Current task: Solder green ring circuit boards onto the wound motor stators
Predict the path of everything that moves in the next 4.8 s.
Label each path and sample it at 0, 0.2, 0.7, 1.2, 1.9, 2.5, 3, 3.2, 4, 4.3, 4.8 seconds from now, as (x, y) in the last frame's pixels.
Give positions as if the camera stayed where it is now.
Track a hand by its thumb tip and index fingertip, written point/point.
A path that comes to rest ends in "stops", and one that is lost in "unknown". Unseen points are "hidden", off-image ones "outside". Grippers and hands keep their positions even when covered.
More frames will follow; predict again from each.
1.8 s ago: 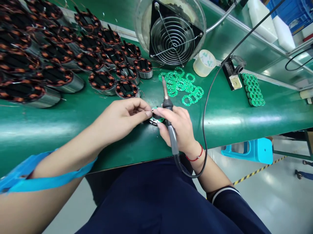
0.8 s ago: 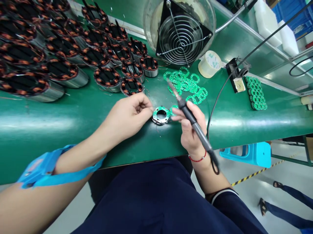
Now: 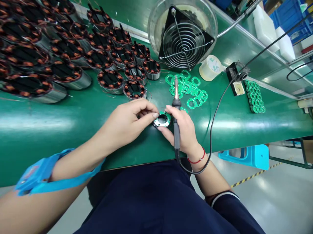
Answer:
soldering iron: (176, 120) (170, 121) (196, 132) (192, 127) (181, 118) (172, 129) (197, 140) (197, 138) (178, 120) (179, 122) (174, 129)
left hand: (157, 113)/(155, 117) (161, 115)/(155, 117) (156, 112)/(151, 115) (154, 113)/(150, 116) (152, 116)/(152, 120) (155, 115)/(150, 119) (148, 112)/(145, 119) (148, 112)/(145, 120) (148, 113)/(144, 118) (158, 127)/(160, 108) (162, 127)/(165, 114)
right hand: (159, 126)/(163, 106) (158, 129)/(152, 114) (184, 131)/(180, 118) (182, 128)/(180, 113) (164, 124)/(169, 102) (162, 127)/(153, 116) (185, 138)/(180, 125) (182, 135)/(176, 124) (163, 124)/(167, 102) (161, 123)/(168, 104) (158, 129)/(163, 110)

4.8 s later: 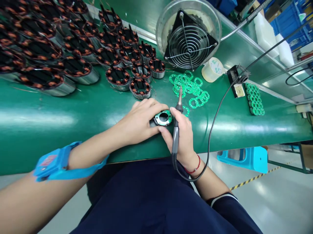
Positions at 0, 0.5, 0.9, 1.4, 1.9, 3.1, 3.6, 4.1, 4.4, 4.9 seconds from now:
soldering iron: (177, 127) (176, 124) (172, 124) (172, 123) (198, 123) (195, 126) (208, 132) stops
wound stator with green ring board: (163, 119) (164, 118) (160, 119) (161, 119) (126, 112) (76, 91) stops
wound motor stator: (140, 88) (140, 88) (140, 88) (140, 88) (140, 88) (159, 116) (167, 114) stops
left hand: (165, 125)/(168, 112) (151, 115)/(158, 116) (157, 113)/(152, 120) (153, 129)/(159, 116) (130, 117)/(125, 98) (160, 121)/(164, 110) (169, 120)/(172, 108) stops
right hand: (161, 125)/(166, 107) (160, 123)/(165, 108) (157, 123)/(161, 108) (160, 122)/(161, 108) (186, 118)/(187, 105) (185, 117)/(182, 105) (199, 125)/(195, 123) (198, 124)/(195, 124) (200, 125)/(197, 122) (198, 124)/(194, 124)

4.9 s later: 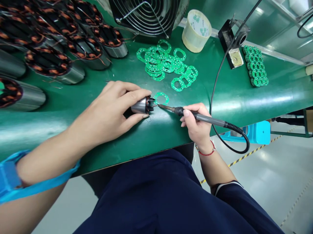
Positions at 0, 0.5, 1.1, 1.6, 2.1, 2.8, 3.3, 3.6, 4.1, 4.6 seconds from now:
soldering iron: (200, 117) (200, 118) (182, 113) (169, 106) (182, 111) (164, 103) (174, 107) (167, 105) (166, 106) (170, 112)
green ring circuit board: (161, 99) (161, 99) (161, 99) (157, 109) (167, 110) (150, 99) (149, 99) (149, 99) (151, 101) (149, 105)
left hand: (148, 110)/(151, 94) (146, 109)/(149, 93) (148, 112)/(144, 95) (148, 116)/(151, 101) (132, 108)/(148, 107) (142, 105)/(149, 92) (152, 107)/(156, 89) (146, 110)/(151, 86) (147, 111)/(148, 92) (151, 110)/(158, 99)
right hand: (184, 110)/(182, 111) (184, 111)/(182, 110) (167, 109)/(166, 96) (145, 110)/(151, 81) (160, 120)/(166, 92) (144, 104)/(141, 83) (157, 108)/(159, 83) (146, 108)/(151, 79) (147, 108)/(144, 85) (160, 110)/(155, 88)

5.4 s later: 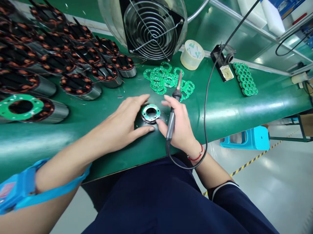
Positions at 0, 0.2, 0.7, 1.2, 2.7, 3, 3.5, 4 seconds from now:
soldering iron: (173, 112) (161, 112) (159, 116) (187, 124) (165, 110) (158, 116) (171, 120) (180, 127)
left hand: (152, 123)/(151, 99) (139, 120)/(138, 116) (140, 109)/(139, 112) (135, 110)/(134, 114) (139, 113)/(139, 117) (138, 108)/(141, 111) (135, 108)/(135, 113) (133, 109)/(133, 113)
right hand: (159, 118)/(158, 98) (150, 119)/(142, 99) (145, 122)/(137, 106) (171, 123)/(165, 112) (151, 116)/(150, 94) (144, 122)/(138, 102) (156, 117)/(149, 101) (164, 124)/(156, 116)

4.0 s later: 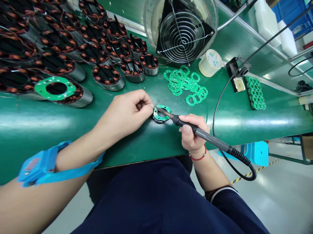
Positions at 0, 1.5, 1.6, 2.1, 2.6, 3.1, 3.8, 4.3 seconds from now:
soldering iron: (198, 131) (172, 117) (173, 117) (176, 128) (195, 135) (175, 119) (173, 131) (175, 123)
left hand: (151, 106)/(150, 110) (158, 111)/(152, 113) (157, 110)/(155, 115) (152, 110)/(148, 115) (152, 109)/(147, 113) (150, 110)/(147, 111) (163, 123)/(167, 108) (157, 122)/(158, 106)
right hand: (183, 126)/(177, 117) (159, 123)/(154, 103) (160, 124)/(154, 103) (165, 123)/(155, 107) (183, 133)/(173, 125) (161, 118)/(163, 99) (162, 124)/(165, 110) (162, 118)/(165, 105)

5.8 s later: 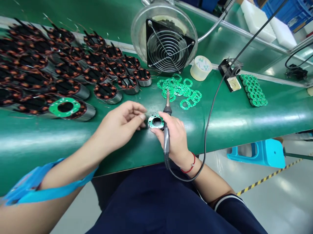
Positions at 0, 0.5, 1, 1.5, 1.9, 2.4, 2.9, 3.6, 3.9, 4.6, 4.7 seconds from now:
soldering iron: (167, 127) (168, 127) (167, 128) (165, 129) (164, 129) (175, 128) (174, 130) (171, 129) (156, 137) (187, 113) (192, 110)
wound stator with green ring board: (71, 109) (71, 109) (71, 109) (71, 109) (71, 109) (67, 108) (23, 115) outside outside outside hidden
wound motor stator: (156, 123) (157, 122) (156, 123) (154, 125) (154, 124) (123, 122) (52, 152) outside outside hidden hidden
green ring circuit board: (156, 122) (157, 121) (157, 122) (154, 124) (154, 122) (122, 122) (49, 152) outside outside hidden hidden
wound motor stator: (35, 105) (35, 105) (35, 105) (35, 105) (35, 105) (35, 105) (35, 105) (110, 134) (142, 136) (148, 120) (147, 120)
left hand: (150, 116)/(148, 115) (148, 114)/(146, 118) (148, 116)/(149, 121) (145, 120)/(143, 123) (144, 131)/(148, 121) (130, 124)/(130, 118) (60, 148)/(49, 138) (115, 138)/(117, 131) (138, 145)/(148, 129) (150, 127)/(156, 114) (147, 125)/(155, 114)
right hand: (151, 127)/(154, 113) (152, 126)/(155, 113) (152, 127)/(154, 114) (150, 128)/(152, 115) (150, 128)/(152, 115) (166, 127)/(165, 114) (166, 126)/(163, 115) (161, 128)/(154, 119) (154, 136)/(142, 127) (181, 114)/(175, 103) (186, 109)/(181, 98)

